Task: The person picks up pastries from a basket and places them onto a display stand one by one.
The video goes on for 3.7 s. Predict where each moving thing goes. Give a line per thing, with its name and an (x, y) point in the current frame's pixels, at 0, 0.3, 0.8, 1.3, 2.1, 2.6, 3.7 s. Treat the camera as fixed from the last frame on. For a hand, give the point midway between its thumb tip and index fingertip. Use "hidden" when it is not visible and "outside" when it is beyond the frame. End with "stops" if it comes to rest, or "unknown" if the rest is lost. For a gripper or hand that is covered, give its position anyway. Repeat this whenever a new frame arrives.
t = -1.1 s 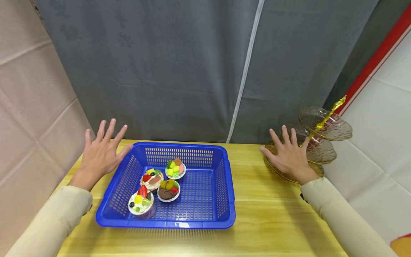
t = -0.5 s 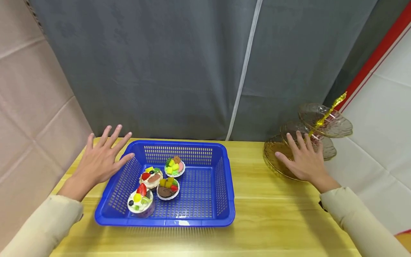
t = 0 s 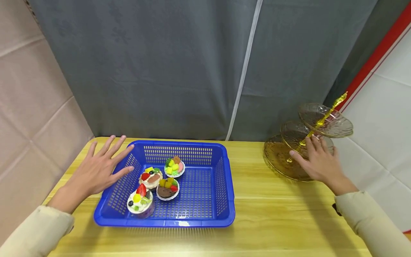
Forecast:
three-tier amber and gold display stand: (304, 142) (304, 142) (304, 142) (304, 142) (301, 143) (295, 143) (279, 146)
left hand: (130, 159) (129, 167) (130, 180) (128, 194) (120, 214) stops
right hand: (302, 145) (308, 141) (312, 135) (308, 134) (310, 127) (305, 127) (287, 129)

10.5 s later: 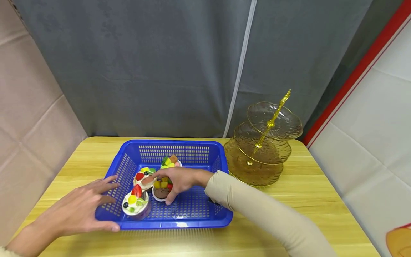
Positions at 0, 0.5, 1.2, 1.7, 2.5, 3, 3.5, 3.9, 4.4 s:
chocolate cupcake with fruit topping: (163, 188) (162, 190) (160, 192) (159, 187) (172, 176) (197, 159) (220, 147) (235, 142) (251, 136)
right hand: (157, 194) (161, 190) (160, 194) (157, 190) (170, 179) (196, 163) (220, 149) (235, 145) (251, 138)

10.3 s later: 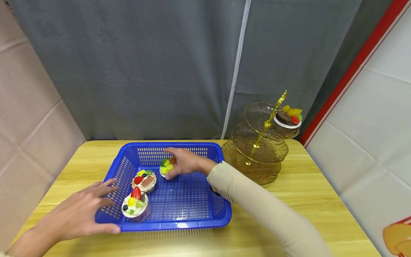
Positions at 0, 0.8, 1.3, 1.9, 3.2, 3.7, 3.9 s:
cupcake with yellow, green and pink toppings: (169, 168) (168, 168) (167, 169) (167, 167) (176, 163) (205, 153) (215, 145)
right hand: (162, 165) (164, 167) (165, 170) (165, 168) (173, 168) (202, 153) (211, 146)

